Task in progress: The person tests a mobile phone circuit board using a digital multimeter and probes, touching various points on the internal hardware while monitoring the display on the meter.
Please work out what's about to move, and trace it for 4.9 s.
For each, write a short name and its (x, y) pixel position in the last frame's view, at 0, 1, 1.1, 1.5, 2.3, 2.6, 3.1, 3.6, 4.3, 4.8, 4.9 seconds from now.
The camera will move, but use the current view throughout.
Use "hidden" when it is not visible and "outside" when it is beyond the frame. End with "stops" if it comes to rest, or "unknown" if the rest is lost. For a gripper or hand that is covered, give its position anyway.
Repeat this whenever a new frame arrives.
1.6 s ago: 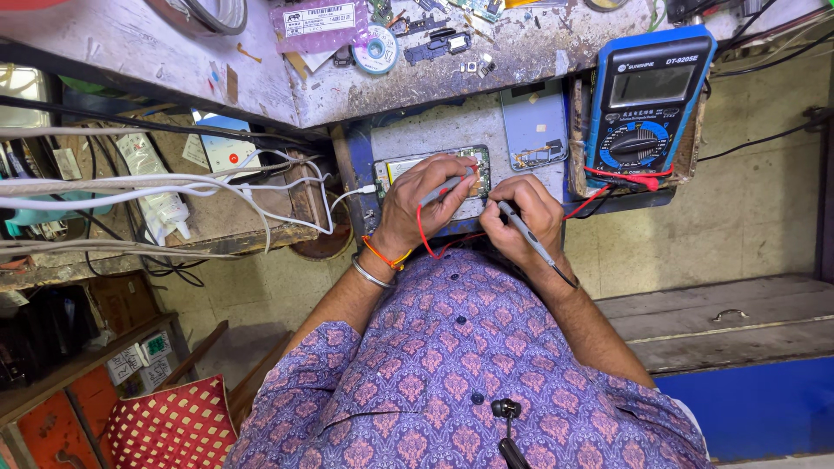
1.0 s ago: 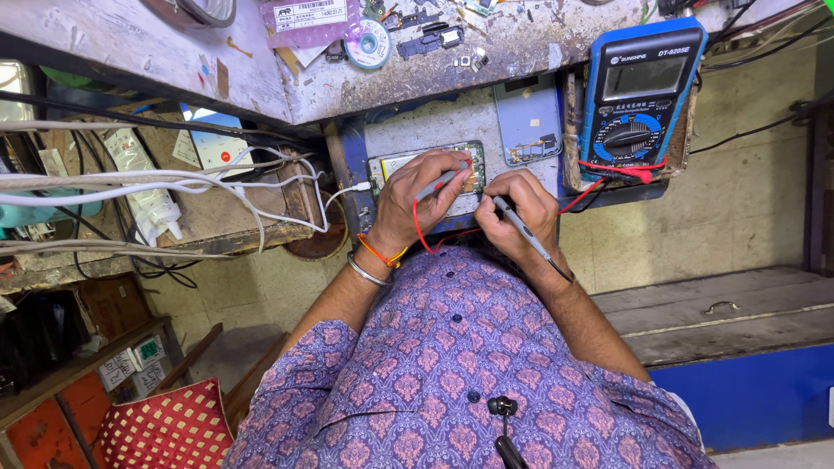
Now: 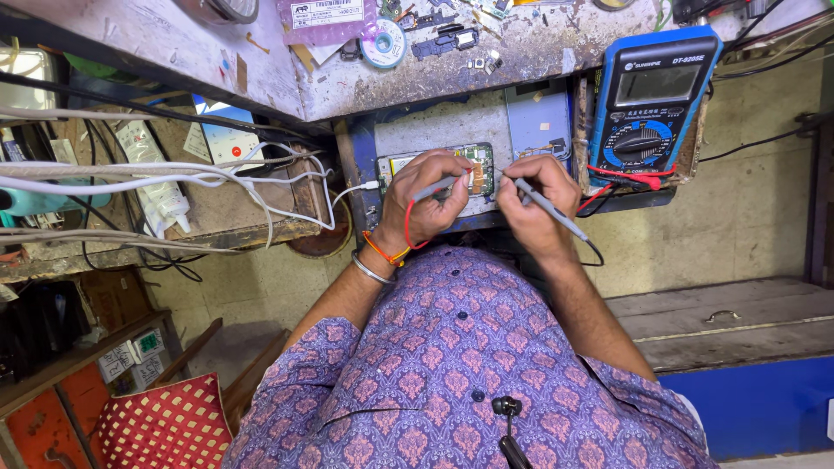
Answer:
grey multimeter probe with black lead: (546, 206) (535, 214) stops

